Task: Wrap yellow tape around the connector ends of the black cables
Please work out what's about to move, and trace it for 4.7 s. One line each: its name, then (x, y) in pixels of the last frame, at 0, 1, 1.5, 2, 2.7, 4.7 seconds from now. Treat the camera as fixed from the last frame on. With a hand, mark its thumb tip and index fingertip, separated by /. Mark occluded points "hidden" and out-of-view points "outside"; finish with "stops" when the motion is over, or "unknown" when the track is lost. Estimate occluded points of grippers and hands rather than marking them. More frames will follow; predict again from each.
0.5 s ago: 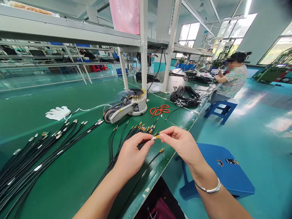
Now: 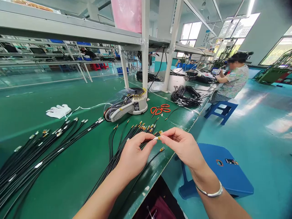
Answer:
black cable with metal connector: (156, 139) (162, 143) (163, 146) (163, 149) (161, 140) (102, 186)
left hand: (156, 140)/(157, 141) (162, 144)/(163, 149) (164, 146)/(165, 152) (164, 149)/(165, 156) (162, 142)/(163, 142) outside
right hand: (161, 137)/(162, 138) (165, 142)/(167, 145) (166, 145)/(167, 148) (166, 149)/(168, 152) (165, 139)/(163, 142) (129, 146)/(127, 146)

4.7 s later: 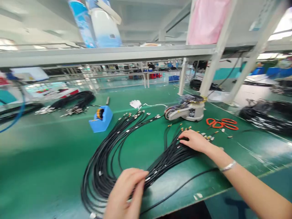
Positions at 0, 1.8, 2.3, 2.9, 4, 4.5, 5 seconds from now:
black cable with metal connector: hidden hidden hidden (193, 126) (220, 134) (222, 138) (222, 140)

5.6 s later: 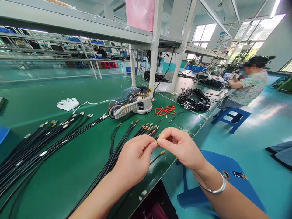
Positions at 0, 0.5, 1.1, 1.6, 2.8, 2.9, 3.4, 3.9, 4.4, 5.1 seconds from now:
black cable with metal connector: (156, 142) (155, 137) (161, 146) (167, 152) (156, 135) (155, 135) (141, 142) (125, 156) hidden hidden
left hand: (154, 143)/(157, 151) (156, 138)/(154, 149) (158, 149)/(161, 156) (161, 154)/(165, 161) (159, 139)/(156, 141) (158, 138)/(155, 140) (125, 142)/(124, 141) (98, 168)/(102, 166) (126, 151)/(126, 153) (124, 149)/(126, 153)
right hand: (158, 141)/(160, 144) (162, 133)/(158, 136) (166, 147)/(166, 149) (172, 154)/(171, 158) (160, 131)/(160, 136) (161, 130)/(158, 135) (158, 132)/(156, 135) (145, 131)/(142, 131) (143, 157)/(138, 158) (152, 131)/(148, 132)

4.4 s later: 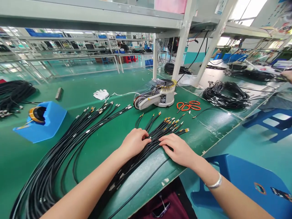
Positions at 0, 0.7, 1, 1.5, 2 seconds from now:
black cable with metal connector: hidden (159, 128) (159, 126) (167, 123) (192, 124)
left hand: (149, 139)/(148, 140) (147, 136)/(149, 140) (147, 136)/(149, 141) (156, 133)/(158, 136) (188, 129)/(184, 128)
right hand: (165, 146)/(160, 146) (175, 123)/(170, 124) (172, 115)/(169, 117) (180, 110)/(179, 110) (206, 117)/(200, 113)

